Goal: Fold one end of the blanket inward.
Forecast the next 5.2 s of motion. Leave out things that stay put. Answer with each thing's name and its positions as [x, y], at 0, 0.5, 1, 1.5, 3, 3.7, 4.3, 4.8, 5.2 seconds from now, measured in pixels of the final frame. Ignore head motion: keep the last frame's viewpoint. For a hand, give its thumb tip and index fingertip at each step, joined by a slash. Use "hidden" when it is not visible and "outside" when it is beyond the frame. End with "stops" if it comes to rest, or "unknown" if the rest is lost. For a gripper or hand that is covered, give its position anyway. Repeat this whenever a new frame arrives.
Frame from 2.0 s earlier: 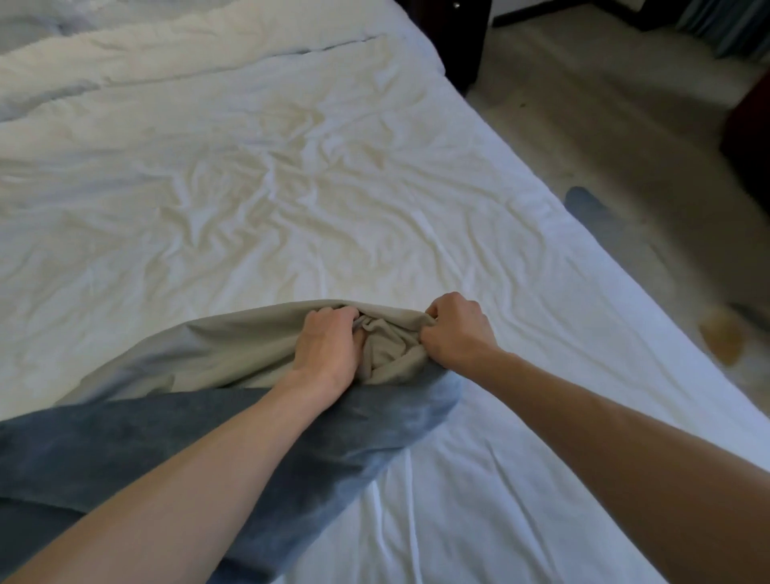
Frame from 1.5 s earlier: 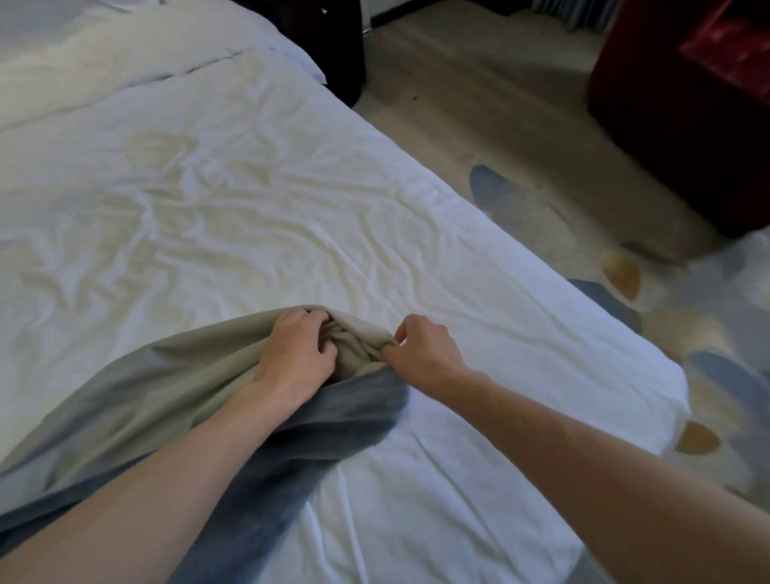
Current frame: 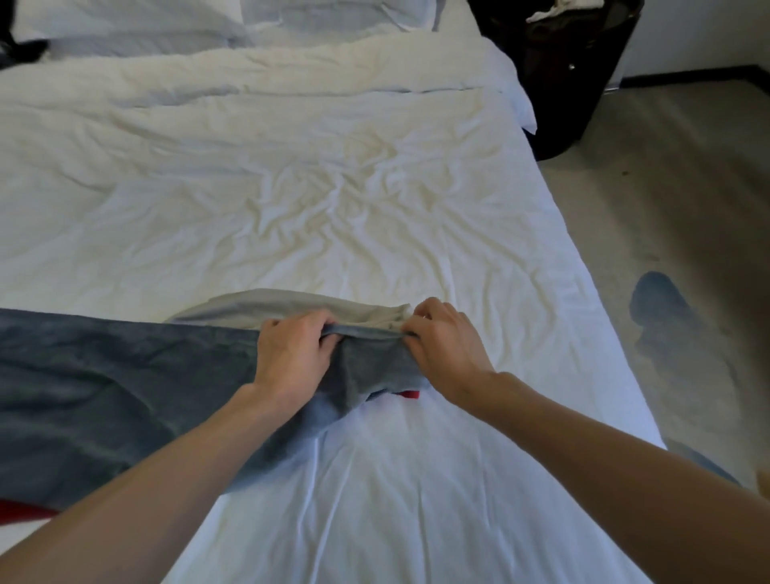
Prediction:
blue-gray blanket with red border: [180, 379] [163, 337] [186, 311] [196, 325] [227, 393] [247, 464] [324, 535] [306, 549] [304, 476]
left hand: [336, 329]/[336, 332] [321, 266]/[317, 268] [323, 233]/[323, 239] [332, 261]/[329, 246] [387, 400]/[384, 403] [475, 467]/[470, 487] [569, 517]/[589, 566] [584, 533]/[561, 529] [502, 435]/[488, 409]
right hand: [410, 328]/[402, 331] [393, 251]/[392, 261] [390, 229]/[392, 239] [376, 243]/[387, 247] [429, 367]/[454, 381] [509, 423]/[537, 450] [591, 459]/[570, 474] [586, 514]/[554, 476] [536, 453]/[530, 413]

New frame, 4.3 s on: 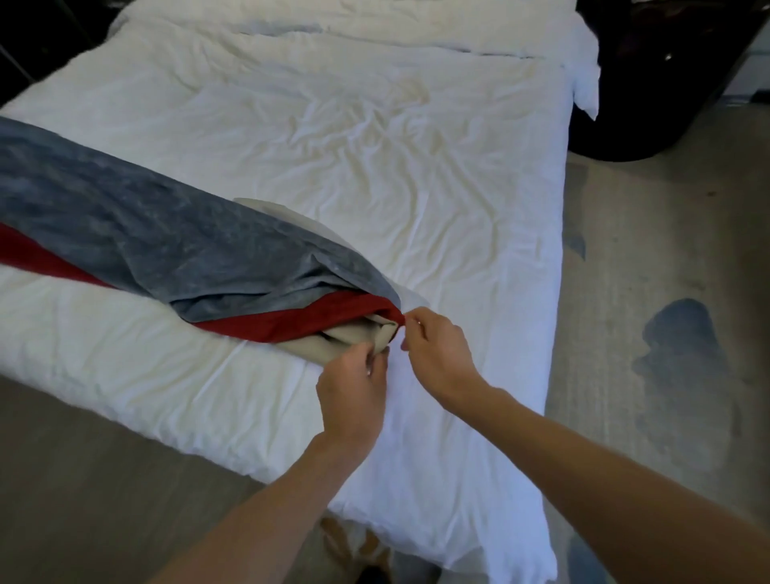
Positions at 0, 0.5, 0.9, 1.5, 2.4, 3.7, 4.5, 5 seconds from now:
blue-gray blanket with red border: [180, 247] [171, 255] [198, 237] [238, 240] [259, 185] [287, 182] [285, 202] [347, 268]
left hand: [380, 349]/[373, 377] [389, 366]/[377, 364] [362, 288]/[366, 273] [392, 274]/[391, 264] [408, 171]/[397, 181] [425, 166]/[421, 169] [439, 226]/[428, 225] [430, 189]/[418, 198]
right hand: [416, 318]/[401, 329] [413, 374]/[404, 344] [400, 327]/[418, 307] [402, 296]/[409, 297] [440, 196]/[448, 180] [403, 291]/[400, 285] [404, 268]/[406, 265] [376, 322]/[371, 322]

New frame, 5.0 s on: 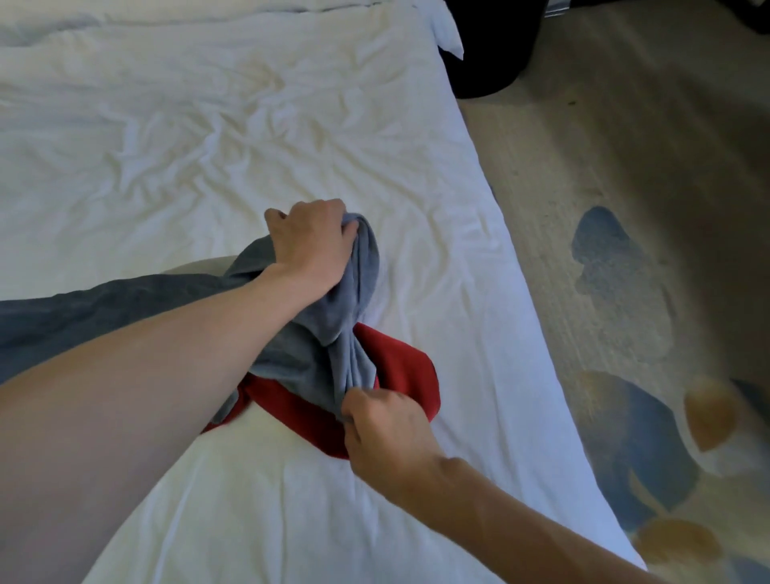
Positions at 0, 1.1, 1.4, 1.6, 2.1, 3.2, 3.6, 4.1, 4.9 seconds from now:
blue-gray blanket with red border: [283, 361] [282, 360] [311, 360] [321, 367] [346, 355] [388, 354] [417, 350] [426, 366] [449, 332]
left hand: [349, 208]/[337, 225] [324, 236]/[306, 259] [360, 254]/[346, 247] [428, 279]/[439, 260] [440, 237]/[427, 242] [483, 244]/[477, 252] [523, 246]/[500, 245] [508, 284]/[514, 280] [546, 178]/[523, 207]
right hand: [355, 416]/[347, 416] [472, 349]/[475, 365] [472, 349]/[471, 336] [436, 328]/[439, 329] [496, 328]/[492, 337] [510, 322]/[518, 339] [573, 343]/[571, 348] [524, 353]/[536, 383] [654, 310]/[633, 319]

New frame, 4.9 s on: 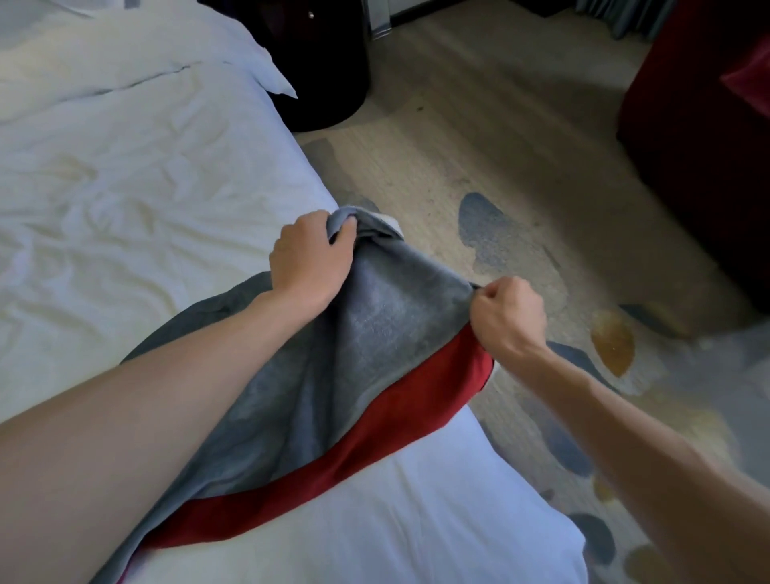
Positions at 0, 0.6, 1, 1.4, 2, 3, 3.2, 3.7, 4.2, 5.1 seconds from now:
blue-gray blanket with red border: [307, 391] [335, 415] [335, 401] [344, 382] [379, 365] [328, 410] [326, 412] [279, 423] [226, 430] [234, 377]
left hand: [345, 213]/[333, 246] [443, 303]/[432, 291] [431, 259]/[420, 270] [430, 210]/[421, 221] [416, 201]/[410, 207] [387, 330]/[393, 328] [386, 330]/[386, 328] [299, 316]/[304, 286] [233, 300]/[230, 307] [180, 256]/[173, 263]
right hand: [487, 299]/[476, 312] [437, 370]/[439, 382] [450, 362]/[450, 365] [484, 397]/[481, 405] [560, 388]/[556, 396] [515, 438]/[529, 440] [514, 452]/[527, 459] [425, 355]/[412, 342] [333, 295]/[334, 291] [286, 231]/[294, 215]

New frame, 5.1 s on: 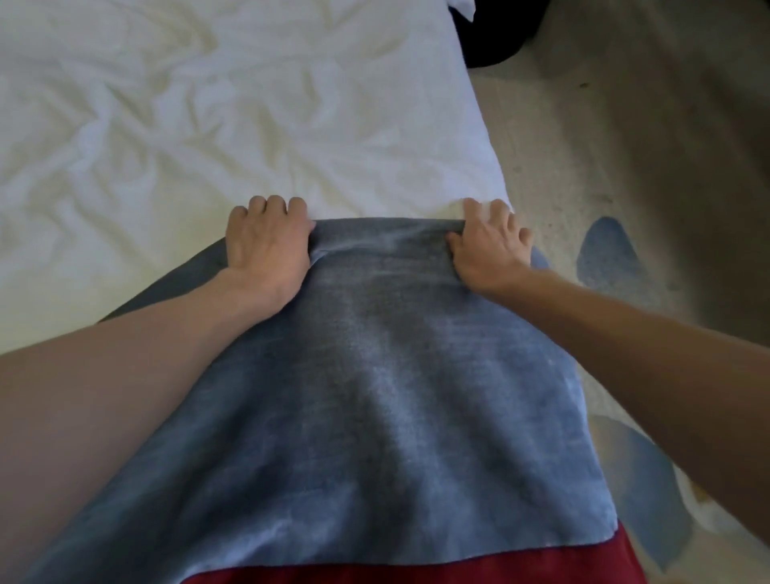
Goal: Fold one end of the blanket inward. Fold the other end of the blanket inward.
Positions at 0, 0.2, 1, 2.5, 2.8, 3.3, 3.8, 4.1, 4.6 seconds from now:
blue-gray blanket with red border: [325, 409] [323, 408] [328, 392] [302, 519] [330, 547] [284, 547] outside outside outside
left hand: [305, 217]/[290, 220] [319, 223]/[310, 219] [395, 274]/[379, 220] outside outside outside/[436, 575] outside outside outside
right hand: [451, 231]/[465, 209] [455, 232]/[481, 201] [422, 257]/[454, 208] outside/[547, 583] outside outside outside outside outside

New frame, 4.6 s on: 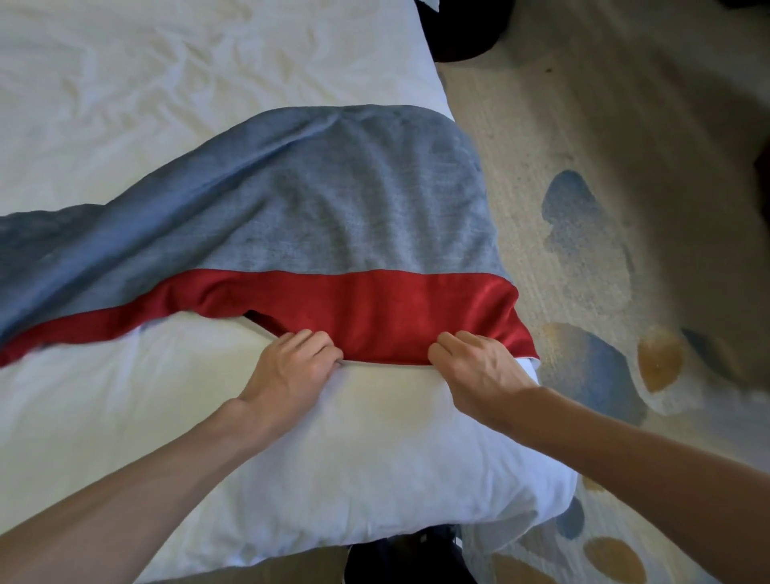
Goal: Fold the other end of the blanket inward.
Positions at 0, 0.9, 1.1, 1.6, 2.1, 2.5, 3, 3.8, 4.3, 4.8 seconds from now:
blue-gray blanket with red border: [283, 235] [152, 247] [121, 255] [121, 246] [123, 255] [115, 275] [121, 288] [92, 300] [58, 309] [102, 304]
left hand: [335, 356]/[330, 365] [146, 362]/[162, 350] [129, 361]/[147, 330] [157, 321]/[162, 289] [145, 360]/[140, 355] [122, 397]/[120, 402] [102, 424]/[99, 432] [9, 455]/[44, 443] [34, 411]/[41, 410] [86, 279]/[90, 244]
right hand: [483, 383]/[458, 377] [255, 346]/[243, 336] [248, 346]/[239, 320] [269, 339]/[264, 327] [248, 391]/[237, 378] [239, 405]/[213, 402] [252, 438]/[227, 429] [168, 474]/[132, 465] [109, 436]/[124, 430] [184, 325]/[199, 308]

